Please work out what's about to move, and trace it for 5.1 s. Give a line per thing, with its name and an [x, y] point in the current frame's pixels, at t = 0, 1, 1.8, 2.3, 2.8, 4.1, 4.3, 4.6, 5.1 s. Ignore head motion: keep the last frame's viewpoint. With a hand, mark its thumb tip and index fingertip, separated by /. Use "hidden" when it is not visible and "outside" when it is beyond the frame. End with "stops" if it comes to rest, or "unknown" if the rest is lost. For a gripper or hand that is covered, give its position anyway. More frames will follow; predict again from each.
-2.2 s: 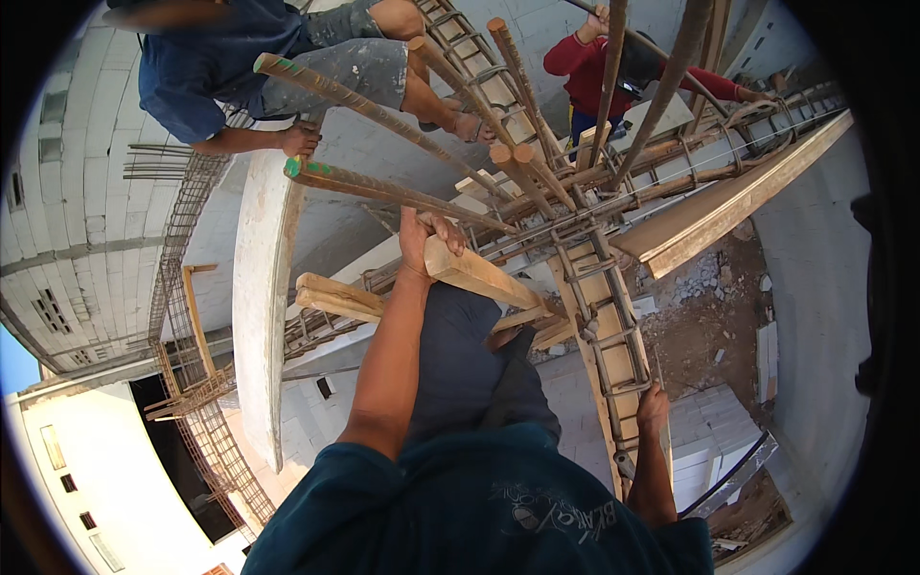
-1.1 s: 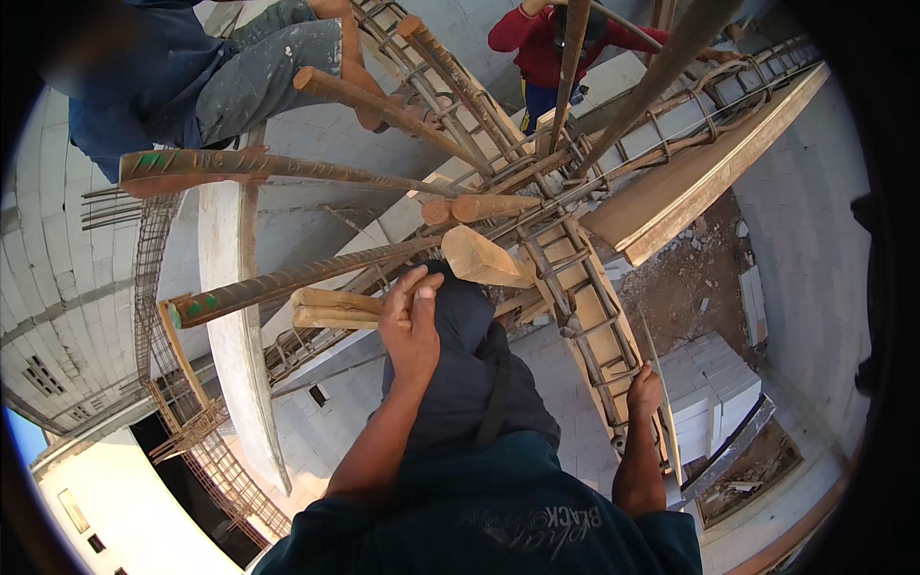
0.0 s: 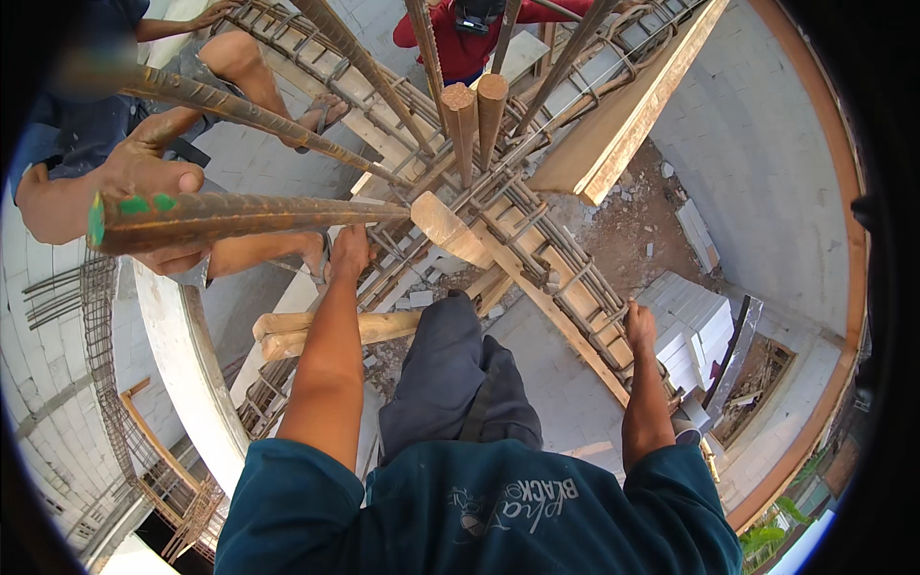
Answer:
left hand: [358, 216]/[365, 238] [365, 214]/[369, 231] [367, 219]/[361, 232] [356, 209]/[363, 238] [367, 213]/[378, 244] [375, 212]/[376, 249] [380, 211]/[382, 247] [389, 214]/[390, 251] [369, 130]/[374, 112]
right hand: [632, 299]/[629, 316] [693, 97]/[696, 66] unknown

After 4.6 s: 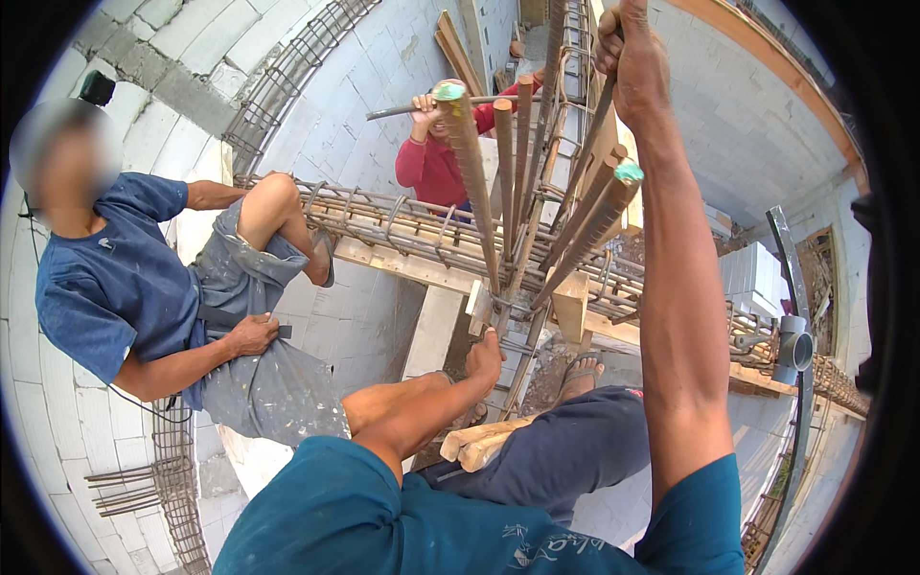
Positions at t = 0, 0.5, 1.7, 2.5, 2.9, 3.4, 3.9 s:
left hand: [489, 331]/[502, 364] [449, 261]/[444, 245] [441, 229]/[430, 200] [412, 143]/[404, 131] [411, 136]/[406, 121] [411, 115]/[404, 97] [406, 119]/[403, 103]
right hand: outside/[606, 36] outside/[636, 33] [746, 147]/[640, 135] [762, 136]/[707, 221] [781, 142]/[720, 216] [807, 202]/[738, 274] [630, 84]/[591, 230]

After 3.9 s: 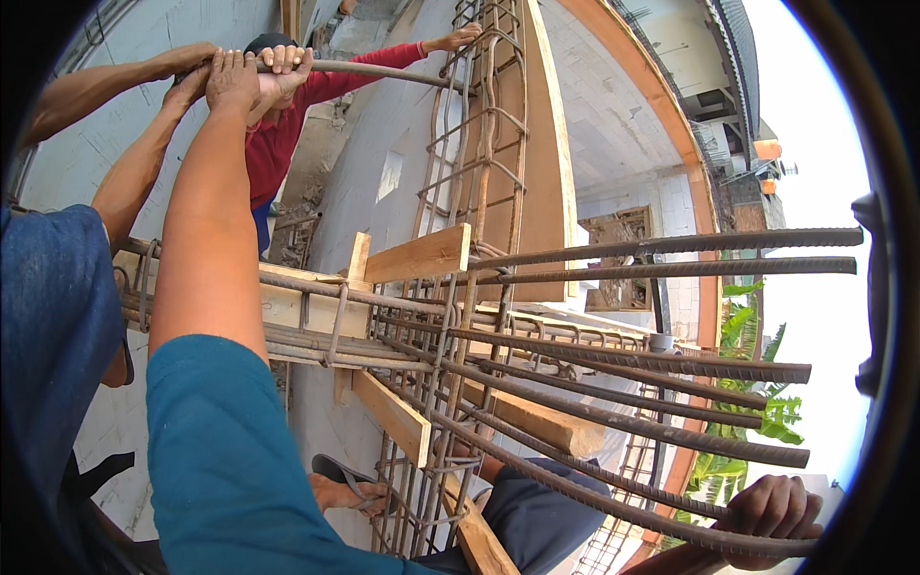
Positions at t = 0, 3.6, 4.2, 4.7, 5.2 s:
long steel bending bar: [338, 66] [350, 77] [321, 72] [333, 85] [328, 71]
left hand: [244, 85]/[244, 59] [250, 79]/[238, 86] [248, 80]/[240, 78] [252, 100]/[243, 104] [243, 77]/[240, 72]

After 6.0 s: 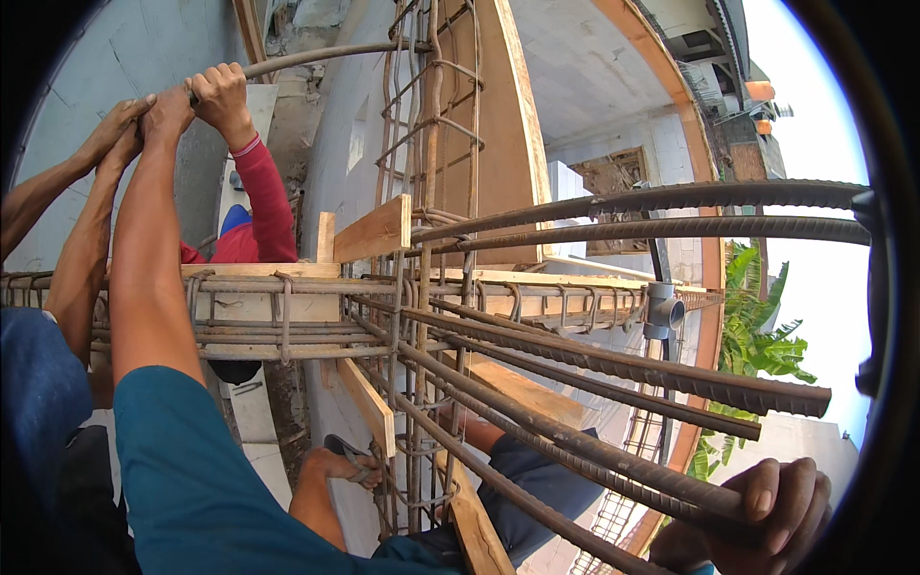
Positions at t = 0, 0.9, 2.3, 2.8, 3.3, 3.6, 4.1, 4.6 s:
long steel bending bar: [273, 63] [283, 78] [286, 92] [294, 91] [282, 87] [291, 101] [289, 86] [289, 80]
left hand: [187, 101]/[185, 102] [192, 132]/[189, 125] [204, 154]/[197, 147] [211, 162]/[203, 150] [197, 145]/[192, 138] [209, 169]/[200, 156] [203, 146]/[194, 138] [200, 145]/[191, 128]

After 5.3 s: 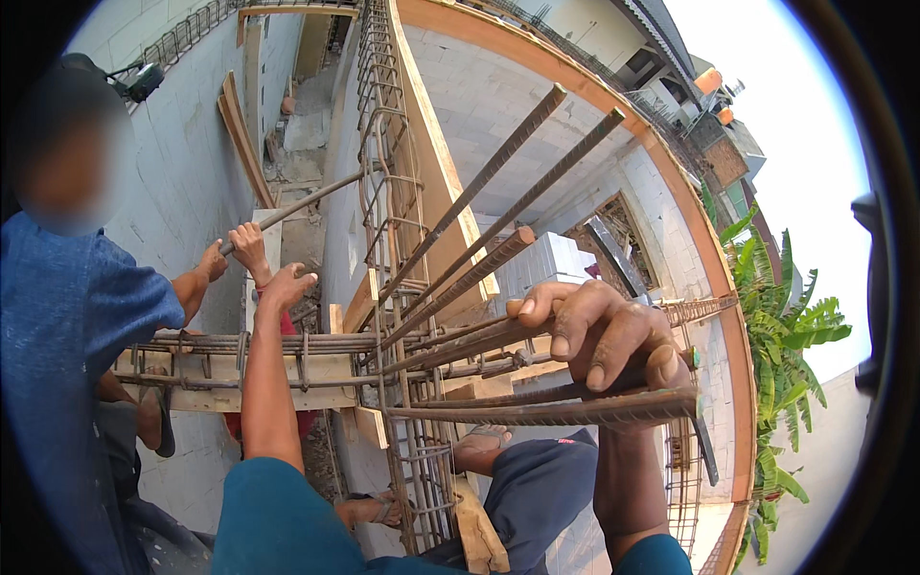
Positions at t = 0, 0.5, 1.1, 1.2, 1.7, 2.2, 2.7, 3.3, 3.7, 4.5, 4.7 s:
left hand: [312, 278]/[301, 267] [478, 394]/[478, 220] [567, 379]/[478, 188] [563, 360]/[468, 185] [445, 275]/[468, 204] [439, 274]/[437, 196] [407, 259]/[413, 214] [421, 239]/[459, 211] [463, 251]/[488, 222] [463, 255]/[492, 221] [463, 260]/[489, 224]
right hand: [684, 348]/[597, 391] [646, 370]/[556, 375] [680, 345]/[583, 343] [662, 340]/[573, 339] [628, 334]/[554, 349] [624, 337]/[556, 362] [632, 336]/[561, 338] [605, 309]/[540, 324] [625, 317]/[561, 308] [621, 311]/[567, 292] [642, 316]/[584, 293]

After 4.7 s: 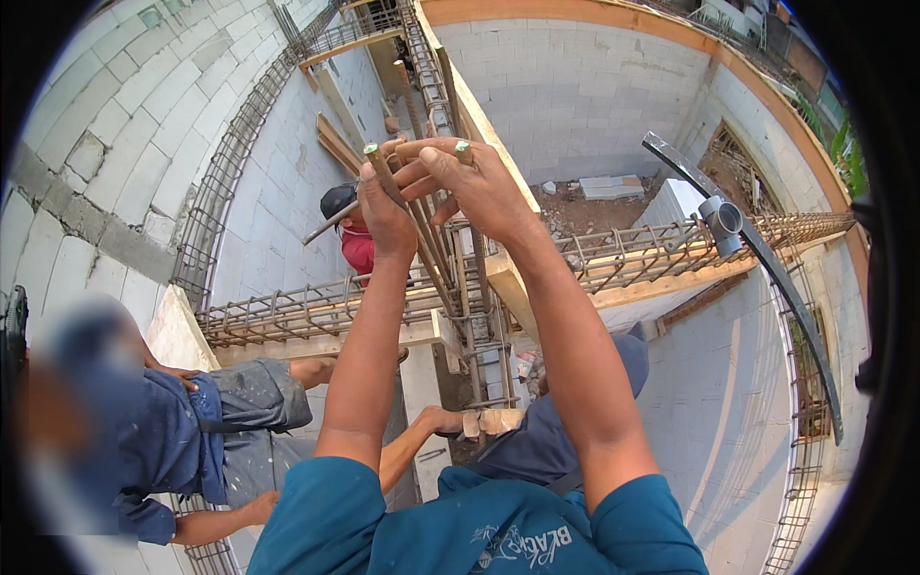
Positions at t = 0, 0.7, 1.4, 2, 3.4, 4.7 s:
left hand: [357, 168]/[396, 147] [353, 170]/[378, 151] [346, 205]/[348, 183] [344, 298]/[330, 300] [457, 349]/[445, 350] [458, 393]/[448, 401]
right hand: [421, 145]/[396, 153] [406, 164]/[403, 195] [423, 161]/[414, 200] [473, 142]/[464, 187] [405, 159]/[405, 192] [415, 172]/[400, 221]

